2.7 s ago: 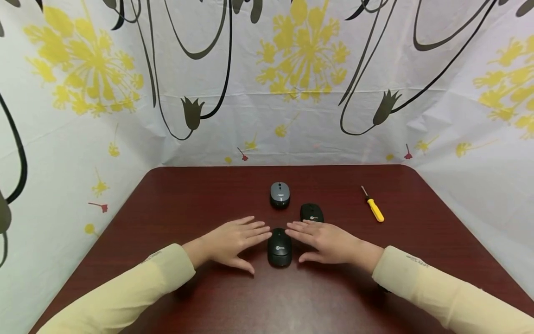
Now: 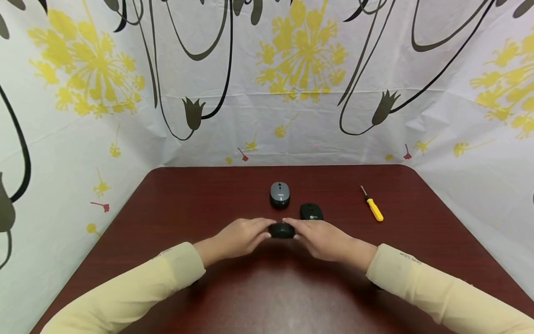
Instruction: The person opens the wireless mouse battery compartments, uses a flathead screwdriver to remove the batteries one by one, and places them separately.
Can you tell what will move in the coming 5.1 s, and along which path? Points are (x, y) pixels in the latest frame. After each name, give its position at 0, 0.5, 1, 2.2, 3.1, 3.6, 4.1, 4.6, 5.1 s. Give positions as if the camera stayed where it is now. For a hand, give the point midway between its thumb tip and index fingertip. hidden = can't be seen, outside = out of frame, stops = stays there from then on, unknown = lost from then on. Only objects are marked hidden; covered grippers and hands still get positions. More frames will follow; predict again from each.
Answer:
black wireless mouse: (281, 230) (281, 232) (281, 236) (281, 248) (282, 252) stops
black battery cover: hidden hidden (284, 221) (283, 232) (285, 235) (285, 236) (286, 233) (288, 226) (297, 220)
left hand: (278, 231) (279, 226) (278, 227) (282, 243) (284, 248) stops
right hand: (293, 230) (291, 225) (292, 225) (293, 238) (286, 238) (286, 240) (286, 236) (290, 227) (300, 217)

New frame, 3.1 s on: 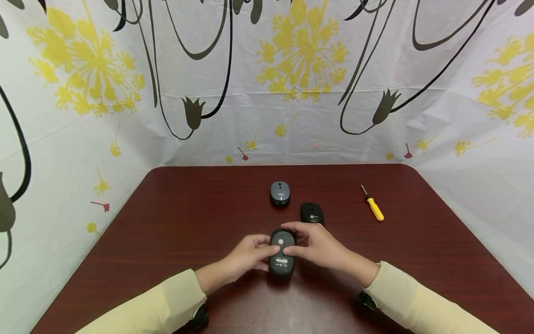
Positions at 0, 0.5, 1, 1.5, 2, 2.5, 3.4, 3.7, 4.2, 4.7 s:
black battery cover: (285, 235) (286, 235) (287, 233) (289, 226) (297, 219) (310, 224) (312, 247) (311, 249) stops
right hand: (286, 238) (286, 240) (286, 236) (290, 227) (301, 217) (319, 223) (317, 244) (316, 248) stops

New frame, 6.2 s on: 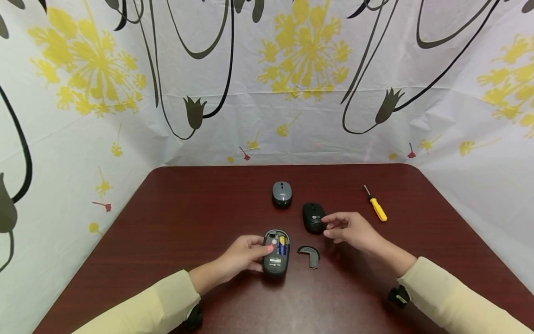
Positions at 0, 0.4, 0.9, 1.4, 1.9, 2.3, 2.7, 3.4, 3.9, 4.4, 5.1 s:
yellow-handled flathead screwdriver: (376, 205) (376, 205) (376, 205) (376, 205) (378, 207) (379, 208) (379, 209) (372, 202) (359, 205) (346, 208) (317, 209)
right hand: (329, 227) (352, 201) (379, 191) (385, 198) (381, 206) (382, 209) (383, 210) (376, 195) (361, 195) (349, 195) (332, 199)

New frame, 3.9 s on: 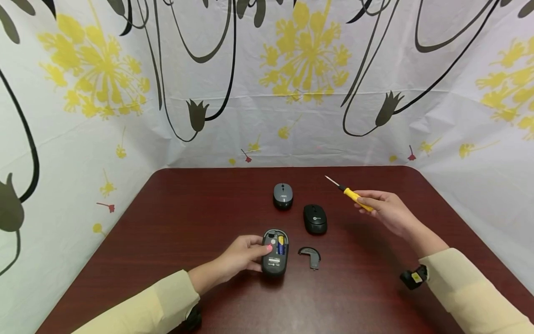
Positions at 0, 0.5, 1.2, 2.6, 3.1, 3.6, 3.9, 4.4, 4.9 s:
black wireless mouse: (275, 252) (275, 253) (276, 253) (278, 256) (278, 256) (278, 255) (278, 257) (280, 261) (283, 261)
yellow-handled flathead screwdriver: (350, 194) (338, 196) (314, 200) (296, 205) (294, 209) (287, 221) (286, 219) (289, 209) (293, 209)
left hand: (277, 247) (278, 247) (278, 249) (280, 251) (280, 250) (280, 251) (279, 253) (281, 255) (284, 256)
right hand: (361, 196) (348, 196) (332, 200) (308, 189) (302, 198) (289, 218) (290, 213) (294, 195) (295, 194)

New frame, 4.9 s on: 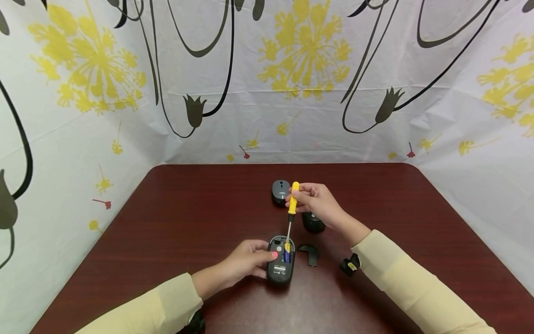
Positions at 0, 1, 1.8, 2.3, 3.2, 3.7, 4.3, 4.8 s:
black wireless mouse: (281, 260) (280, 261) (275, 253) (276, 252) (275, 251) (275, 251) (274, 255) (275, 259)
yellow-handled flathead screwdriver: (292, 210) (289, 213) (285, 221) (286, 213) (288, 206) (282, 215) (283, 212) (286, 209)
right hand: (294, 192) (291, 199) (286, 207) (289, 199) (292, 190) (283, 208) (285, 199) (288, 192)

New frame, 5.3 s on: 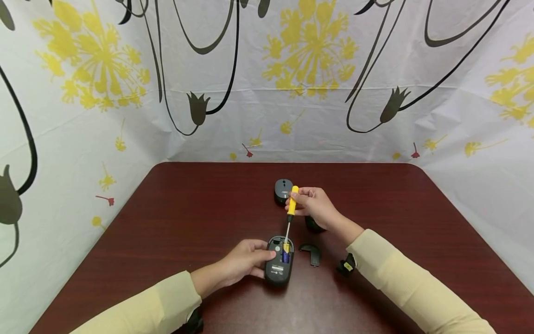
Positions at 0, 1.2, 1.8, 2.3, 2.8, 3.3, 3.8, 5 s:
yellow-handled flathead screwdriver: (291, 211) (292, 216) (291, 216) (292, 217) (293, 211) (309, 192) (335, 186) (358, 192)
right hand: (294, 195) (293, 203) (293, 204) (293, 206) (296, 195) (315, 174) (341, 168) (364, 177)

